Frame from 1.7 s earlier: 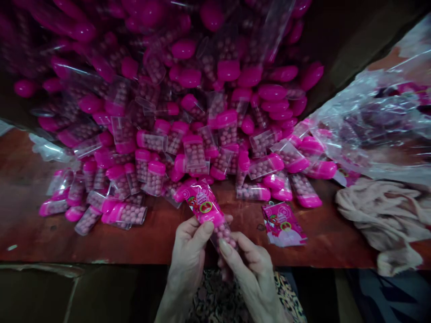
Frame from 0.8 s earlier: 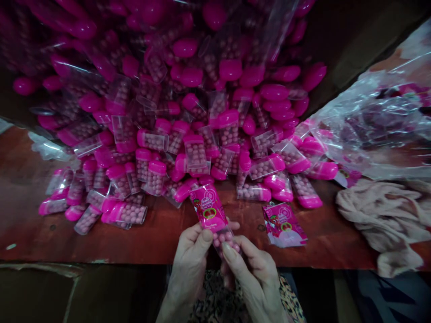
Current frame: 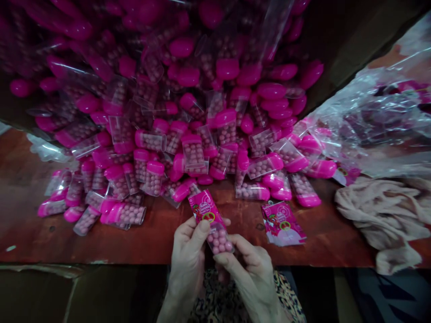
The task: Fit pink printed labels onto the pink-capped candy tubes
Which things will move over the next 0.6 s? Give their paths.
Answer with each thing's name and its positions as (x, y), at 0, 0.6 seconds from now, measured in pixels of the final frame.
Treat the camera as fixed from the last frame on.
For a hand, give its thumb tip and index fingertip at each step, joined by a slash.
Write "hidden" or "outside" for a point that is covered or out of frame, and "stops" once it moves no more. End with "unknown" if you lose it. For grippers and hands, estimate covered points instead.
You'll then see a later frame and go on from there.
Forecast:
pink printed label sleeve: (205, 211) (220, 222)
left hand: (208, 217)/(217, 219) (225, 229)/(235, 227)
right hand: (213, 248)/(213, 251) (214, 245)/(221, 258)

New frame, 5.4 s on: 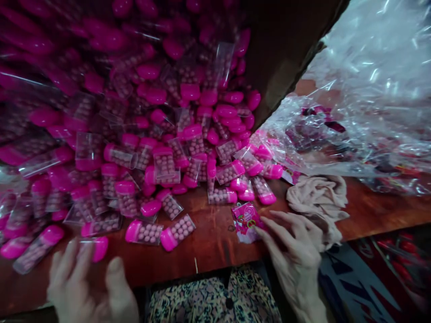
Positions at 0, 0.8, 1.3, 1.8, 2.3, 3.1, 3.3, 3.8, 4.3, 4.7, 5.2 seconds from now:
pink-capped candy tube: (178, 232) (178, 232) (178, 232) (178, 232) (171, 236) (204, 237) (202, 241) (202, 240) (206, 238) stops
pink printed label sleeve: (247, 222) (251, 221) (241, 229) (230, 229) (140, 243) (166, 223) (168, 222) (178, 217) (181, 213) (183, 217) (187, 219)
right hand: (263, 227)/(262, 219) (267, 228)/(261, 226) (252, 238)/(250, 244) (242, 239)/(242, 237) (183, 236)/(178, 223) (200, 247)/(209, 237) (197, 249)/(206, 240) (199, 248)/(207, 238) (201, 246)/(209, 236) (202, 248)/(210, 236) (203, 253)/(212, 236)

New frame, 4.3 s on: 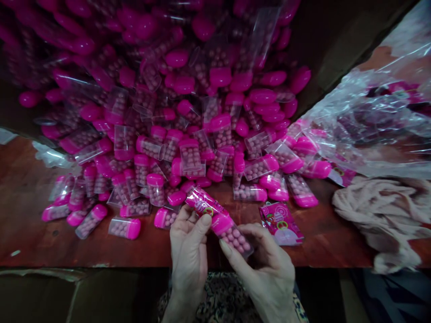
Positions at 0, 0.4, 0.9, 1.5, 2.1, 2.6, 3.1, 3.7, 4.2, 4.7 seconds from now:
pink-capped candy tube: (232, 234) (235, 235) (236, 236) (236, 235) (240, 240) (237, 236) (234, 234) (235, 235) (226, 242) (225, 229)
pink printed label sleeve: (205, 206) (209, 211) (213, 213) (214, 209) (223, 214) (218, 212) (213, 213) (214, 216) (210, 216) (223, 222)
left hand: (211, 212)/(200, 200) (221, 220)/(205, 200) (222, 231)/(211, 206) (229, 220)/(230, 213) (236, 230)/(240, 225) (234, 227)/(236, 228) (225, 221)/(229, 223) (229, 229)/(232, 219) (227, 224)/(232, 226) (238, 234)/(237, 237)
right hand: (226, 241)/(235, 234) (228, 244)/(236, 233) (229, 249)/(239, 234) (228, 241)/(237, 229) (233, 248)/(240, 235) (232, 241)/(237, 230) (226, 243)/(233, 232) (228, 246)/(233, 235) (222, 262)/(233, 227) (228, 252)/(237, 223)

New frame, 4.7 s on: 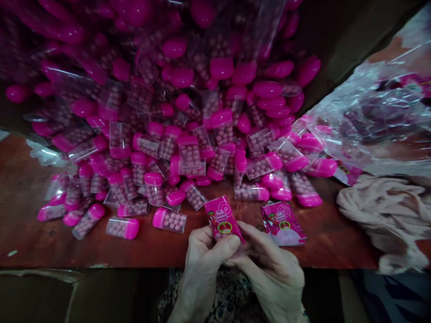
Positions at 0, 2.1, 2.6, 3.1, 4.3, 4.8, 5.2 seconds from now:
pink printed label sleeve: (283, 223) (283, 223) (283, 223) (283, 223) (283, 225) (246, 246) (244, 242)
beige cloth: (387, 217) (387, 217) (422, 205) (397, 214) stops
right hand: (229, 254)/(239, 224) (394, 241)/(398, 228) outside/(411, 253) (417, 240)/outside (303, 239)/(300, 233) (266, 264)/(271, 237) (254, 247)/(255, 245)

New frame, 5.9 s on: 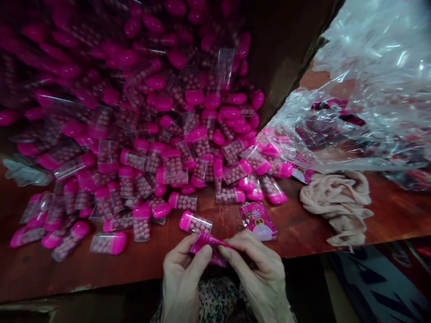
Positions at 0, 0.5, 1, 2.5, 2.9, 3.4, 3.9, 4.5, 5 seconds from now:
pink-capped candy tube: (196, 223) (193, 225) (213, 242) (216, 242) (215, 240) (214, 239) (215, 239) (216, 239) (213, 242)
pink printed label sleeve: (211, 249) (168, 239) (172, 228) (189, 218) (194, 218) (193, 216) (195, 215) (201, 218) (198, 220)
left hand: (210, 246)/(206, 235) (161, 231)/(157, 231) (167, 222)/(163, 225) (197, 221)/(193, 210) (207, 226)/(200, 209) (203, 222)/(207, 219) (195, 225)/(206, 222) (209, 231)/(215, 225) (210, 229)/(218, 229)
right hand: (224, 248)/(221, 250) (204, 231)/(205, 221) (213, 258)/(221, 253) (215, 254)/(223, 254) (215, 254)/(222, 251) (215, 251)/(221, 249) (216, 249)/(221, 251) (215, 252)/(221, 255) (211, 254)/(216, 256)

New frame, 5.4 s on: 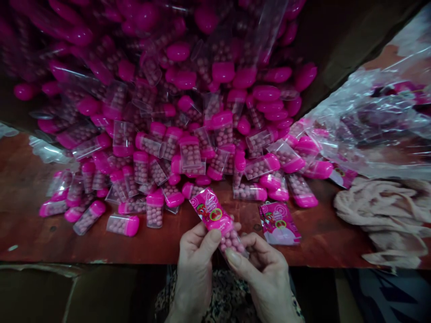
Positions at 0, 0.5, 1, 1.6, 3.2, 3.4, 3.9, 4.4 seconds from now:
pink-capped candy tube: (229, 238) (225, 239) (227, 242) (226, 238) (224, 243) (230, 249) (214, 235) (233, 239)
pink printed label sleeve: (210, 211) (207, 214) (209, 214) (208, 210) (204, 215) (209, 221) (197, 207) (213, 209)
left hand: (221, 224)/(228, 220) (223, 222)/(233, 223) (224, 224)/(231, 220) (216, 226)/(230, 220) (214, 219)/(229, 219) (219, 224)/(232, 223) (198, 211)/(216, 213) (215, 209)/(234, 212)
right hand: (228, 252)/(233, 253) (223, 254)/(228, 256) (225, 254)/(231, 256) (227, 254)/(231, 255) (220, 254)/(227, 257) (223, 256)/(230, 262) (307, 232)/(325, 211) unknown

